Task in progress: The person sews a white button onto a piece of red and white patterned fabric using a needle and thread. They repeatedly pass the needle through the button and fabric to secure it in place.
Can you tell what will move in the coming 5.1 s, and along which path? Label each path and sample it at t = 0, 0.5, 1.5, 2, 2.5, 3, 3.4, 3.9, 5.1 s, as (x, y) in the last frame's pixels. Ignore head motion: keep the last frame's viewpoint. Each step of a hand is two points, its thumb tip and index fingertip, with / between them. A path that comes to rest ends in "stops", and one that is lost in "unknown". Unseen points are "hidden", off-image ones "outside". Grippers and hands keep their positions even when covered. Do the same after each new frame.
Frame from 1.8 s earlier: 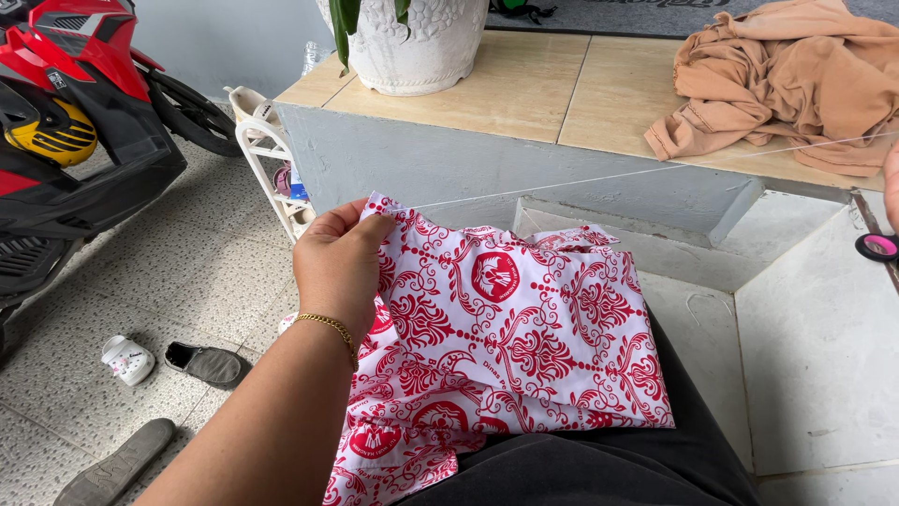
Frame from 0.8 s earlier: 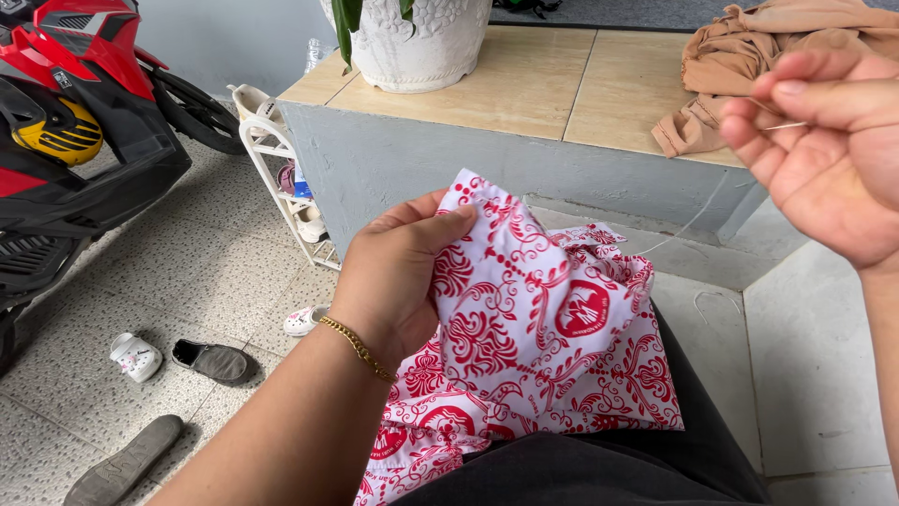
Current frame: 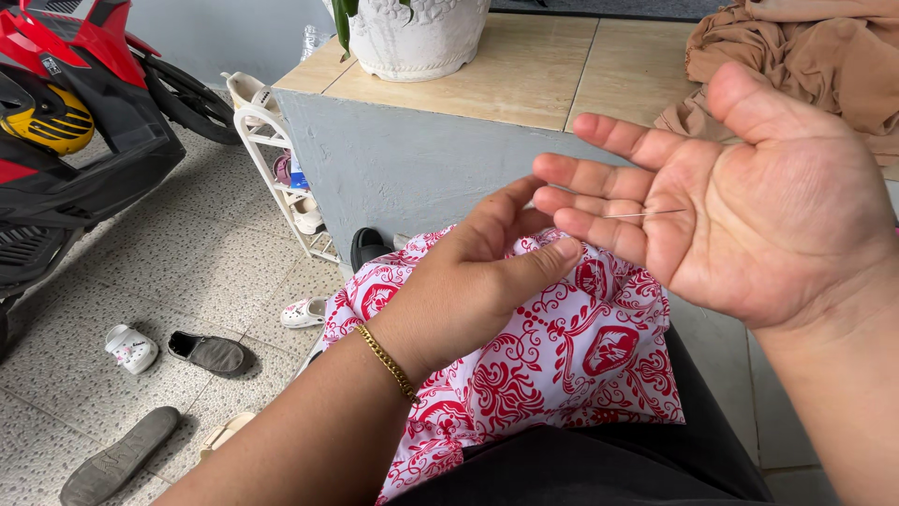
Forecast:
red and white patterned fabric: (527, 351) (527, 351) (527, 351) (527, 351) (518, 339) (519, 329) (524, 321) (528, 334) (532, 333)
sewing needle with white thread: (652, 214) (557, 213) (590, 164) (594, 177) (844, 33) (864, 56) (621, 134) (548, 193) (540, 209)
left hand: (565, 246)/(551, 191) (542, 213)/(560, 247) (561, 225)/(564, 230) (570, 239)/(570, 241) (550, 314)/(491, 295) (473, 215)/(482, 215) (495, 211)/(486, 189) (524, 242)/(501, 169) (502, 210)/(469, 150)
right hand: (731, 65)/(581, 135) (683, 99)/(580, 154) (598, 179)/(569, 194) (613, 170)/(588, 181) (829, 51)/(835, 57) (890, 43)/(878, 57) (642, 161)/(619, 154) (569, 212)/(547, 214) (558, 224)/(550, 222)

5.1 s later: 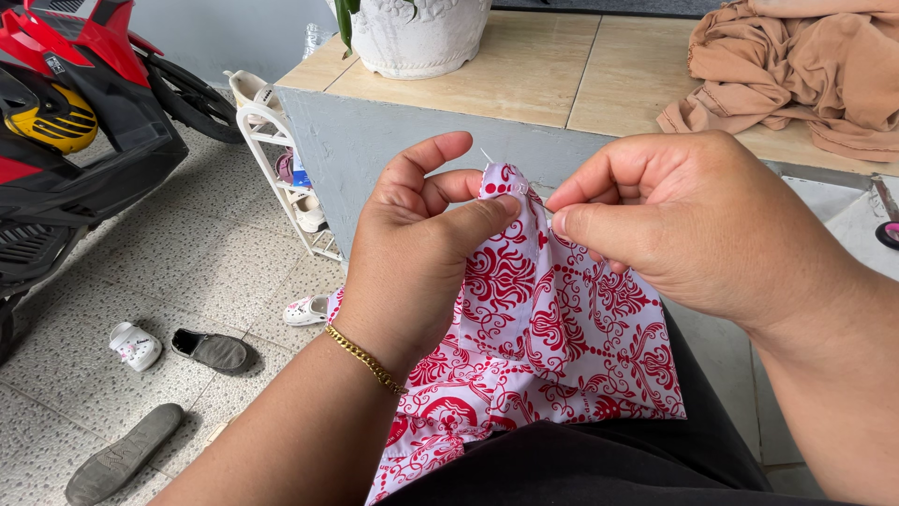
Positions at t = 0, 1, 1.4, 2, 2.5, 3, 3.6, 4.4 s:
red and white patterned fabric: (534, 330) (544, 337) (545, 336) (546, 336) (552, 341) (544, 333) stops
sewing needle with white thread: (542, 205) (542, 209) (543, 207) (547, 206) (557, 214) (545, 204) (595, 169) (642, 136)
left hand: (503, 207)/(470, 145) (523, 219)/(488, 138) (530, 216)/(494, 136) (523, 213)/(482, 131) (534, 220)/(508, 129) (513, 212)/(467, 125) (524, 218)/(476, 130) (529, 228)/(479, 131)
right hand: (560, 220)/(552, 218) (560, 224)/(549, 223) (559, 221)/(550, 223) (559, 220)/(552, 228) (561, 219)/(561, 232) (559, 229)/(567, 247) (593, 144)/(568, 163) (671, 118)/(654, 122)

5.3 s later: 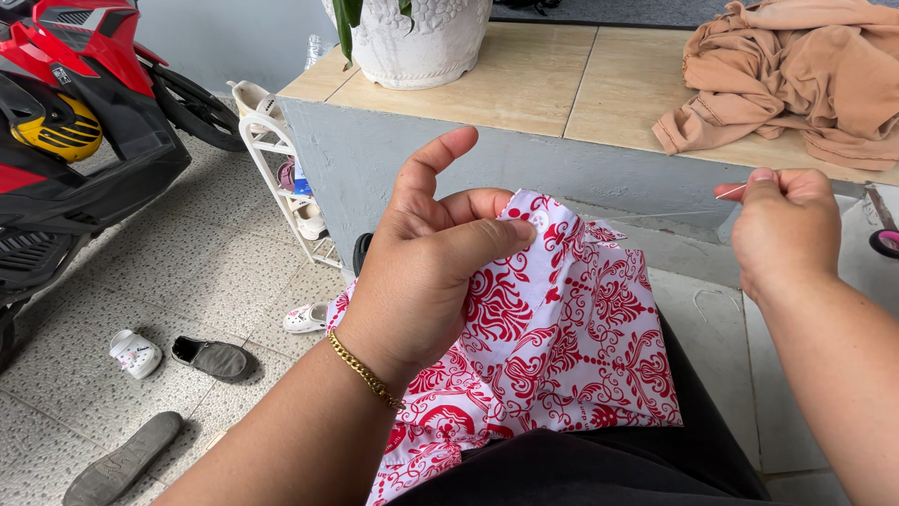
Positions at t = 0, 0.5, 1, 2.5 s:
sewing needle with white thread: (732, 191) (725, 230) (724, 172) (565, 227)
left hand: (512, 230)/(473, 138) (519, 239)/(476, 153) (527, 226)/(501, 129) (512, 238)/(551, 233)
right hand: (763, 168)/(754, 180) (719, 229)/(730, 238) (726, 173)/(723, 168) (583, 216)/(565, 220)

